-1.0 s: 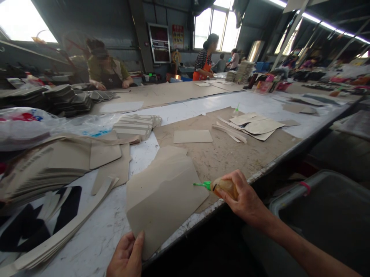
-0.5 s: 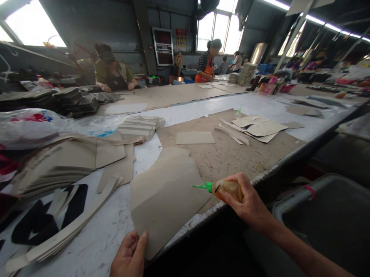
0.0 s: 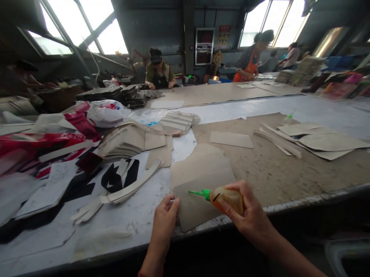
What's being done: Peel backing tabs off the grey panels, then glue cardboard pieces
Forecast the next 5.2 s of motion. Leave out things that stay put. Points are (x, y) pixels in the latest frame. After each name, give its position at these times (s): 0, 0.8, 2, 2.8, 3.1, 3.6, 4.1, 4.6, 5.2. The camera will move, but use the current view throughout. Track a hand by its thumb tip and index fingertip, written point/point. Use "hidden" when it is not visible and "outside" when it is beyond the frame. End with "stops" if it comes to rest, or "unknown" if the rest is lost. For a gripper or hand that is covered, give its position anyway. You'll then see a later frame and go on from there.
amber glue bottle with green nozzle: (226, 199) (225, 194) (254, 186) (210, 203) (223, 197) (226, 195) (246, 189) (258, 183) (273, 180)
grey cardboard panel: (201, 202) (201, 203) (203, 199) (196, 207) (197, 206) (198, 205) (201, 203) (201, 199) (197, 195)
left hand: (183, 197)/(181, 197) (182, 200)/(182, 196) (182, 199)/(178, 197) (180, 202)/(180, 197) (180, 201)/(180, 197) (180, 202)/(179, 198) (181, 201)/(179, 197) (181, 201)/(177, 197) (175, 199)/(174, 196)
right hand: (224, 201)/(228, 193) (223, 195)/(226, 187) (250, 186)/(254, 180) (209, 205)/(210, 196) (221, 199)/(222, 191) (225, 198)/(225, 189) (242, 189)/(244, 183) (254, 183)/(257, 177) (277, 172)/(273, 174)

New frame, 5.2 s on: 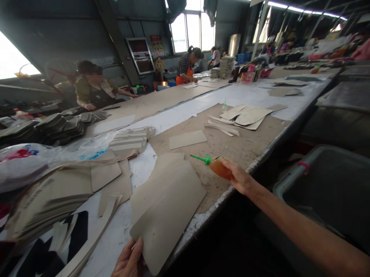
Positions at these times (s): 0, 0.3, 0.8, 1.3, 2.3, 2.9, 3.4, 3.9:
amber glue bottle with green nozzle: (220, 168) (214, 165) (205, 160) (213, 163) stops
grey cardboard panel: (168, 215) (165, 214) (164, 215) (164, 215) (163, 240) (164, 252) (164, 253) (169, 242)
left hand: (141, 238)/(140, 234) (140, 238)/(138, 232) (139, 234)/(137, 230) (138, 234)/(138, 230) (183, 257)/(174, 247) outside/(165, 269) outside/(172, 267) (171, 272)/(171, 263)
right hand: (221, 160)/(220, 162) (214, 158)/(211, 160) (205, 158)/(204, 155) (222, 163)/(220, 163) (188, 257)/(182, 258) (182, 260)/(174, 259) (178, 258)/(177, 266) (187, 234)/(188, 235)

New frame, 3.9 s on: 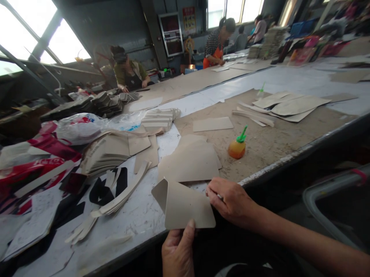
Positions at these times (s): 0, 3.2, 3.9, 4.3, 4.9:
amber glue bottle with green nozzle: (236, 148) (235, 148) (240, 159) (227, 181) (221, 184)
grey cardboard panel: (185, 205) (206, 114) stops
grey cardboard panel: (189, 164) (189, 164) (189, 181) (188, 188) (181, 192)
left hand: (190, 219)/(189, 216) (166, 175)/(156, 173) (166, 199)/(161, 200) (168, 200)/(171, 203) (164, 207)/(169, 211)
right hand: (207, 197)/(206, 199) (237, 156)/(239, 146) (236, 163)/(237, 150) (226, 182)/(221, 172) (222, 182)/(222, 169)

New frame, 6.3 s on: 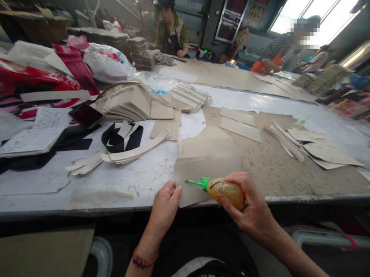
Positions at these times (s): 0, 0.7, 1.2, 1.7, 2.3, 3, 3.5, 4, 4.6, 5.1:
amber glue bottle with green nozzle: (226, 192) (225, 192) (222, 192) (228, 196) (222, 193) (230, 191) (228, 189) (232, 190) (261, 186) (279, 195)
right hand: (224, 196)/(226, 183) (226, 197)/(224, 185) (224, 197)/(219, 187) (229, 201)/(224, 190) (223, 198)/(218, 189) (228, 192)/(231, 181) (225, 190)/(228, 181) (230, 192)/(232, 181) (263, 181)/(261, 172) (277, 195)/(282, 188)

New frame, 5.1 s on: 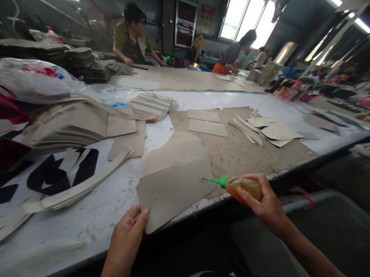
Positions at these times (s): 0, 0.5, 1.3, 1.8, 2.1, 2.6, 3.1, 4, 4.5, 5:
amber glue bottle with green nozzle: (243, 189) (242, 187) (242, 186) (238, 184) (242, 185) (234, 181) (180, 194) (211, 183) (233, 172) (223, 176)
left hand: (153, 206)/(152, 202) (155, 205)/(153, 201) (154, 206)/(151, 202) (153, 206)/(149, 201) (154, 206)/(150, 201) (152, 201)/(152, 204) (148, 198)/(153, 191) (149, 198)/(152, 191) (151, 196)/(149, 192) (151, 196)/(149, 195)
right hand: (240, 189)/(245, 180) (239, 187)/(243, 178) (238, 187)/(241, 180) (234, 187)/(235, 178) (238, 188)/(239, 180) (230, 178)/(235, 169) (181, 198)/(178, 184) (211, 187)/(208, 175) (231, 173)/(232, 164) (221, 178)/(222, 170)

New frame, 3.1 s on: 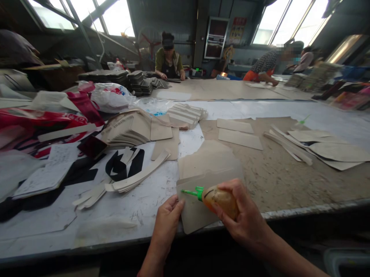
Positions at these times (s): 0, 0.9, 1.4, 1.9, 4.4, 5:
amber glue bottle with green nozzle: (220, 201) (251, 196) (276, 190) (264, 192) (340, 196) outside
grey cardboard panel: (206, 202) (206, 203) (203, 201) (199, 203) hidden (278, 169)
right hand: (220, 204)/(219, 191) (250, 201)/(249, 188) (272, 190)/(275, 181) (261, 194)/(264, 186) (350, 191)/(334, 183) outside

